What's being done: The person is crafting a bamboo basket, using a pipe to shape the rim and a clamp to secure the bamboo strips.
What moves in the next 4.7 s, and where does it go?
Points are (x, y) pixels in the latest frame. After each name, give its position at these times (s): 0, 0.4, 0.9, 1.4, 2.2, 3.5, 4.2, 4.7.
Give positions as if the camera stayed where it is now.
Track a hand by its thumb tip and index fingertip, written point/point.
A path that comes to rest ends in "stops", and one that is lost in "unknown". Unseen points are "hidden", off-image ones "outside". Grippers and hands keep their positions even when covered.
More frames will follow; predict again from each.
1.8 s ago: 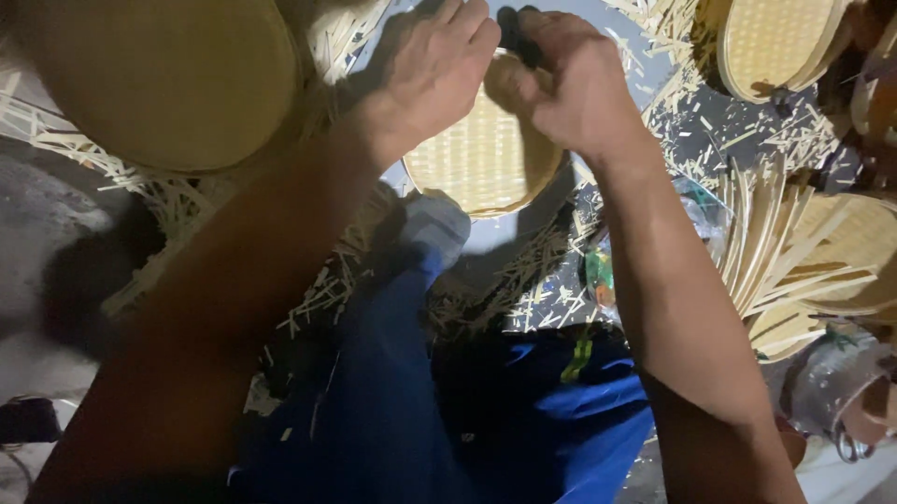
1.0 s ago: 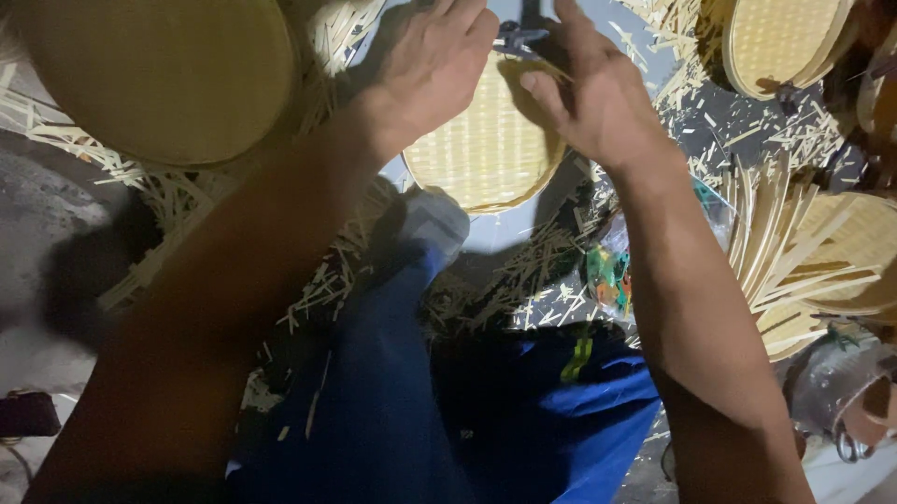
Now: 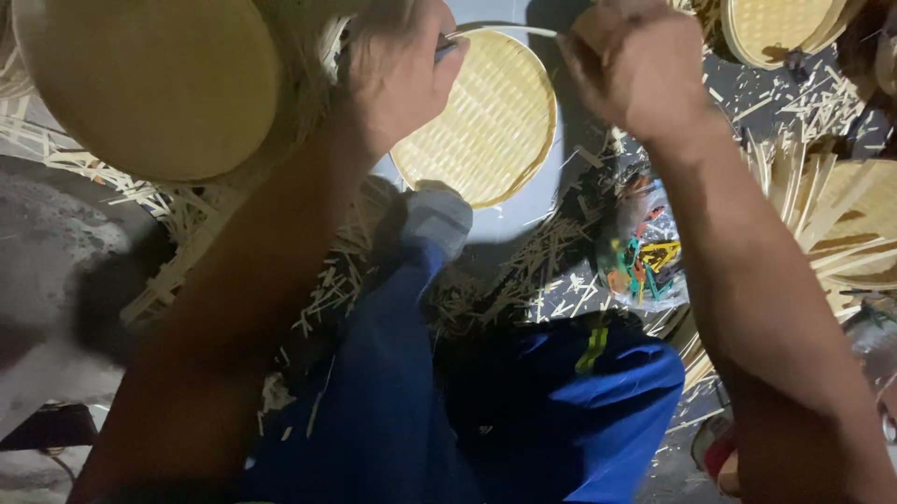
round woven bamboo basket: (472, 118) (468, 117) (482, 116) (469, 100) (461, 113) (489, 131) (498, 142) (478, 129)
blue plastic clip: (446, 49) (441, 43) (496, 103) (569, 181) stops
long thin bamboo strip: (540, 31) (583, 191) (487, 44) (504, 15) (475, 28) (504, 50) (496, 62) (528, 56)
left hand: (455, 49)/(440, 27) (448, 50)/(432, 31) (463, 40)/(445, 28) (463, 29)/(448, 13) (464, 35)/(452, 14) (478, 62)/(465, 48) (464, 69)/(439, 53) (469, 52)/(461, 18)
right hand: (572, 44)/(583, 49) (532, 55)/(540, 59) (495, 36)/(513, 29) (524, 29)/(537, 23) (493, 39)/(502, 40) (528, 67)/(543, 59) (522, 67)/(533, 66) (563, 85)/(574, 83)

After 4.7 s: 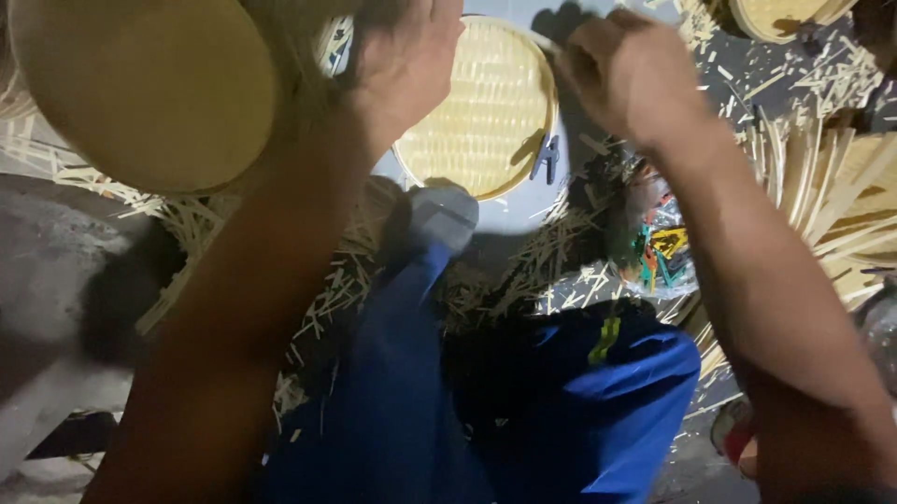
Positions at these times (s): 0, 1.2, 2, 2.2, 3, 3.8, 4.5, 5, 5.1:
round woven bamboo basket: (472, 112) (504, 124) (486, 121) (492, 119) (494, 115) (458, 109) (502, 89) (507, 114) (505, 137)
blue plastic clip: (545, 158) hidden hidden hidden (526, 35) (496, 30) (599, 46) hidden hidden
long thin bamboo strip: (521, 31) (488, 38) (500, 35) hidden hidden hidden hidden hidden hidden
left hand: (459, 29)/outside (465, 57)/(449, 35) (465, 45)/(463, 24) (453, 48)/(483, 19) (451, 46)/(479, 26) (408, 174)/(380, 65) (427, 51)/(433, 30) (458, 60)/(464, 48) (451, 80)/(462, 64)
right hand: (560, 61)/(572, 58) (505, 47)/(511, 31) (549, 77)/(564, 44) (543, 75)/(539, 41) (541, 51)/(546, 29) (512, 176)/(538, 66) (645, 69)/(654, 36) (585, 45)/(575, 56) (581, 83)/(580, 77)

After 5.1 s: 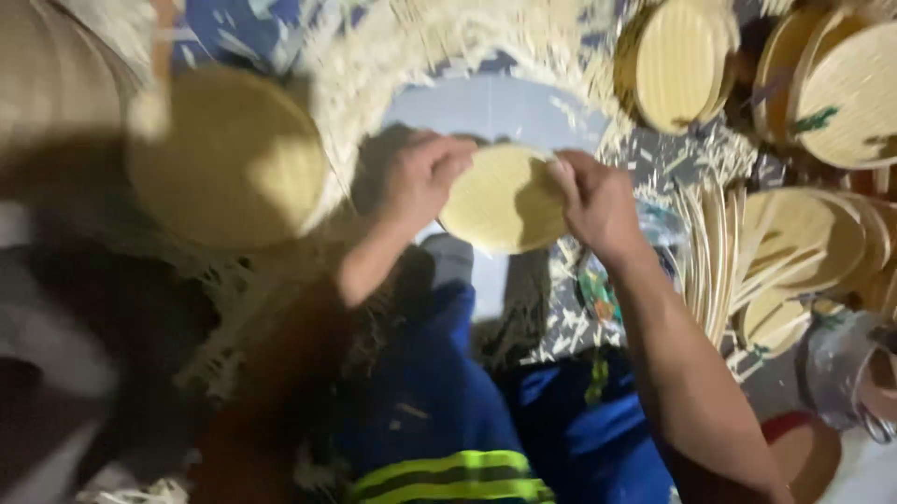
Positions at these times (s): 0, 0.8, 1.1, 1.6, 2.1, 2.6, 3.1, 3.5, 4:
round woven bamboo basket: (505, 197) (471, 203) (466, 183) (462, 177) (447, 191) (451, 182) (453, 187) (454, 195) (460, 208)
blue plastic clip: hidden hidden (469, 237) (465, 229) (383, 230) (393, 217) (396, 213) hidden hidden
left hand: (467, 160)/(473, 150) (472, 159)/(480, 141) (416, 164)/(426, 149) (433, 148)/(436, 131) (429, 174)/(431, 147) (406, 162)/(412, 146) (406, 176)/(407, 149) (426, 180)/(421, 151) (441, 195)/(443, 169)
right hand: (556, 163)/(553, 160) (490, 150)/(484, 144) (532, 146)/(517, 141) (463, 133)/(465, 121) (472, 156)/(460, 132) (498, 141)/(482, 138) (494, 152)/(485, 140) (445, 168)/(448, 156) (457, 191)/(466, 175)

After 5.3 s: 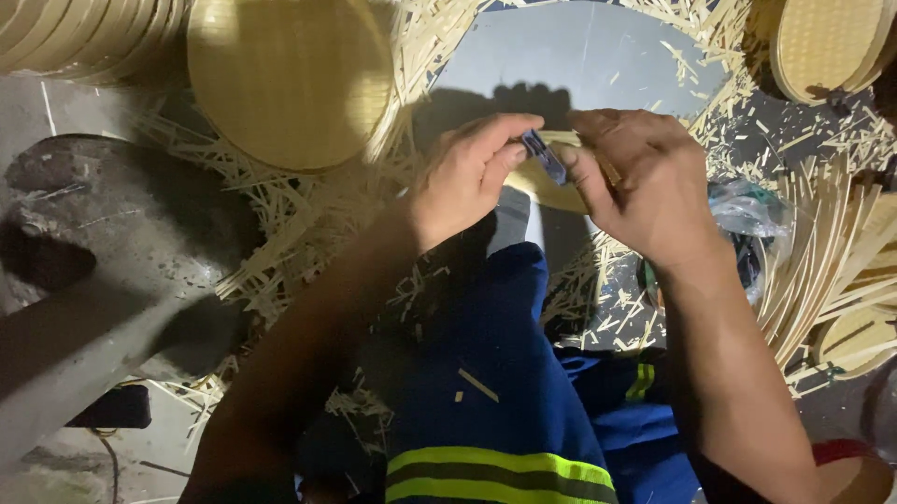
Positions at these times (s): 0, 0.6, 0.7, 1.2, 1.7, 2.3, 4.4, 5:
round woven bamboo basket: (558, 179) (557, 183) (556, 186) (564, 170) (596, 139) (595, 135) outside outside
round woven bamboo basket: (290, 73) (290, 73) (290, 73) (290, 73) (290, 73) (290, 73) hidden (590, 84)
blue plastic clip: (544, 157) (556, 173) (557, 180) (615, 159) (691, 114) (695, 120) hidden hidden
long thin bamboo strip: hidden hidden hidden hidden hidden hidden (814, 363) (677, 52)
left hand: (520, 150)/(538, 121) (530, 160)/(546, 144) (535, 164)/(549, 148) (507, 146)/(519, 119) (520, 106)/(528, 82) (504, 126)/(510, 113) unknown
right hand: (569, 146)/(578, 129) (573, 159)/(570, 142) (573, 167)/(563, 150) (625, 149)/(610, 143) (693, 110)/(683, 97) (686, 135)/(677, 127) (845, 251)/(841, 246) (720, 74)/(717, 75)

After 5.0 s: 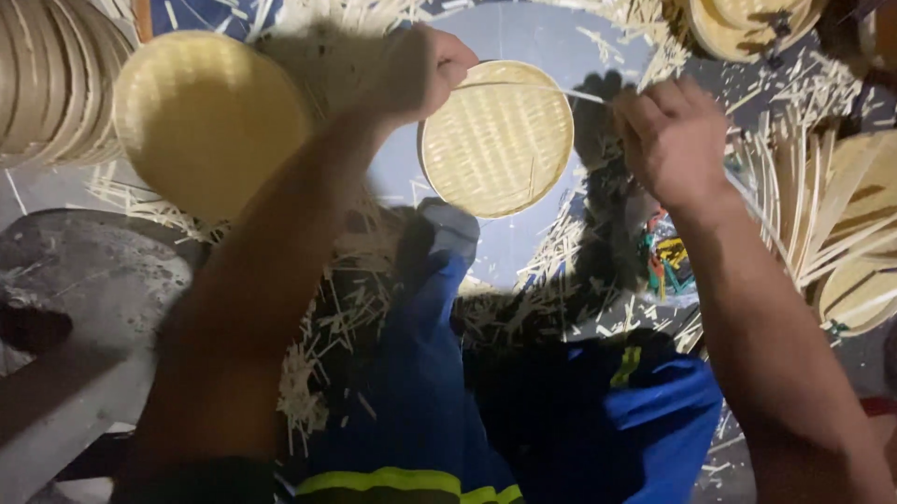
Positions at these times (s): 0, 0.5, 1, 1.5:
round woven bamboo basket: (496, 139) (496, 139) (471, 158) (452, 148)
long thin bamboo strip: (582, 95) (567, 72) (538, 127) (571, 164)
left hand: (460, 66)/(467, 62) (458, 81)/(460, 74) (442, 94)/(436, 92) (427, 79)/(426, 77)
right hand: (630, 110)/(626, 112) (616, 85)/(601, 76) (540, 128)/(552, 118) (680, 242)/(686, 241)

